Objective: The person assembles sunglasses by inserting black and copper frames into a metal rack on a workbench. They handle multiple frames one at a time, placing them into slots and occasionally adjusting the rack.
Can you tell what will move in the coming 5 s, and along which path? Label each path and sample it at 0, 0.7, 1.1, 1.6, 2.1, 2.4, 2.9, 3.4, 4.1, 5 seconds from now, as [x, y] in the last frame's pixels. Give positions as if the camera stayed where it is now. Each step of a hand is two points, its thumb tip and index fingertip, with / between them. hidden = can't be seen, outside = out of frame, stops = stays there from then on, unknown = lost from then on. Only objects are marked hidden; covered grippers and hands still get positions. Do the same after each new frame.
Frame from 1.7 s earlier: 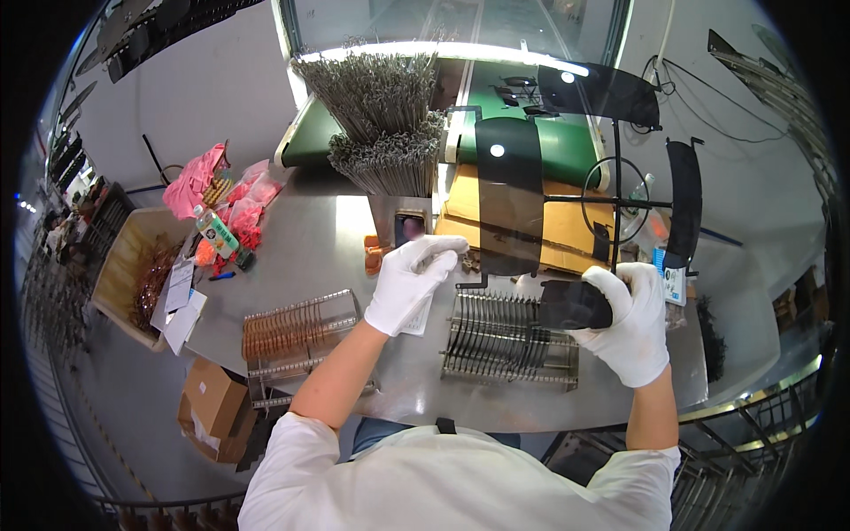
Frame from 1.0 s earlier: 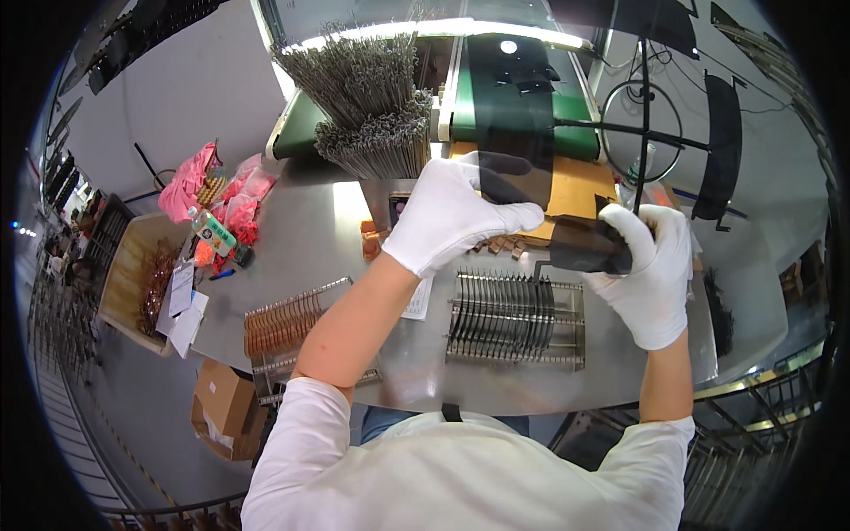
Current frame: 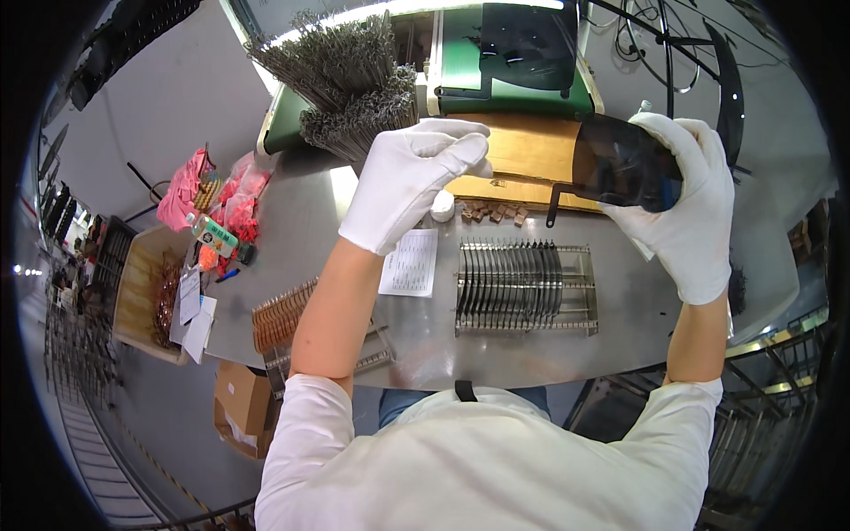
black cross-and-ring plastic sprue: [667, 37] [547, 191] [621, 247] [408, 192] [356, 202] [457, 263] [402, 255] [368, 254] [369, 255] [422, 297]
black visor lens: [626, 163] [532, 305] [559, 285] [576, 272] [559, 287] [559, 287] [560, 286] [560, 286] [560, 286] hidden
black visor lens: [729, 100] [612, 143] [594, 159] [464, 168] [387, 161] [527, 228] [590, 264] [572, 278] [572, 279] hidden
black visor lens: [581, 13] [498, 70] [682, 221] [326, 125] [261, 146] [389, 173] [376, 177] [321, 184] [328, 184] [576, 242]
black visor lens: [529, 42] [420, 238] [604, 345] [303, 265] [259, 295] [356, 293] [288, 275] [254, 300] [260, 297] [343, 228]
left hand: [486, 154]/[483, 159] [547, 260]/[568, 131] [614, 270]/[634, 218] [386, 224]/[379, 148] [328, 232]/[314, 163] [447, 236]/[476, 221] [361, 289]/[408, 230] [321, 294]/[355, 229] [331, 289]/[363, 229] [376, 276]/[453, 298]
right hand: [619, 199]/[639, 125] [555, 304]/[543, 272] [577, 260]/[581, 232] [584, 269]/[566, 275] [555, 280]/[571, 260] [509, 286]/[539, 212] [590, 262]/[578, 273] [569, 277]/[560, 292] [569, 275]/[562, 291] [575, 268]/[562, 265]

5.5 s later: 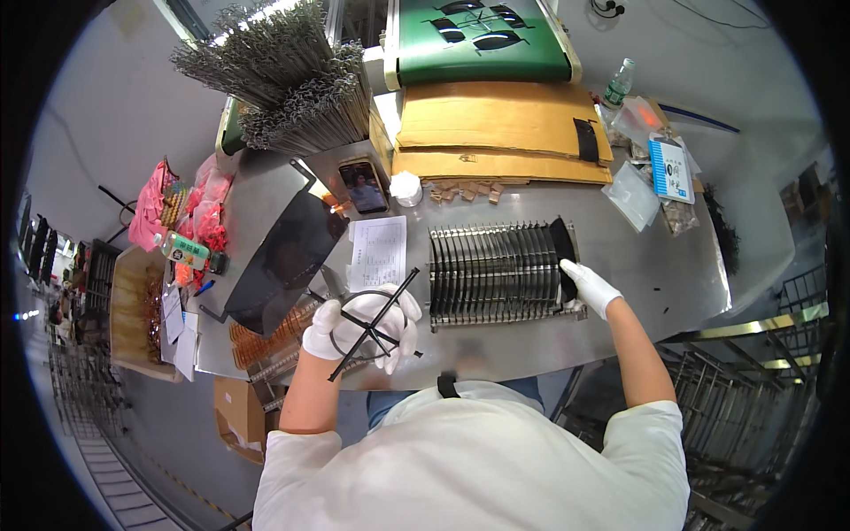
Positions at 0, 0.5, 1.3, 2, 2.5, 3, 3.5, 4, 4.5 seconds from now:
black cross-and-ring plastic sprue: [371, 328] [458, 360] [785, 180] hidden hidden hidden hidden hidden hidden
black visor lens: [283, 263] [482, 262] [571, 258] [549, 264] stops
copper-tinted lenses on sprues: hidden hidden hidden hidden [305, 173] [305, 173] [281, 174] [286, 188] [263, 289]
left hand: [319, 300]/[417, 317] [495, 331]/[477, 379] [556, 221]/[520, 116] [361, 316]/[367, 295] [369, 347]/[362, 327] [378, 371]/[370, 362] [379, 375]/[377, 367] [372, 377]/[372, 368] [360, 364]/[355, 353]
right hand: [561, 259]/[556, 282] [508, 299]/[496, 228] [568, 254]/[559, 272] [545, 238]/[567, 198] [536, 242]/[549, 200] [387, 254]/[373, 240] [273, 186]/[275, 177] [284, 171]/[286, 169] [265, 280]/[263, 276]

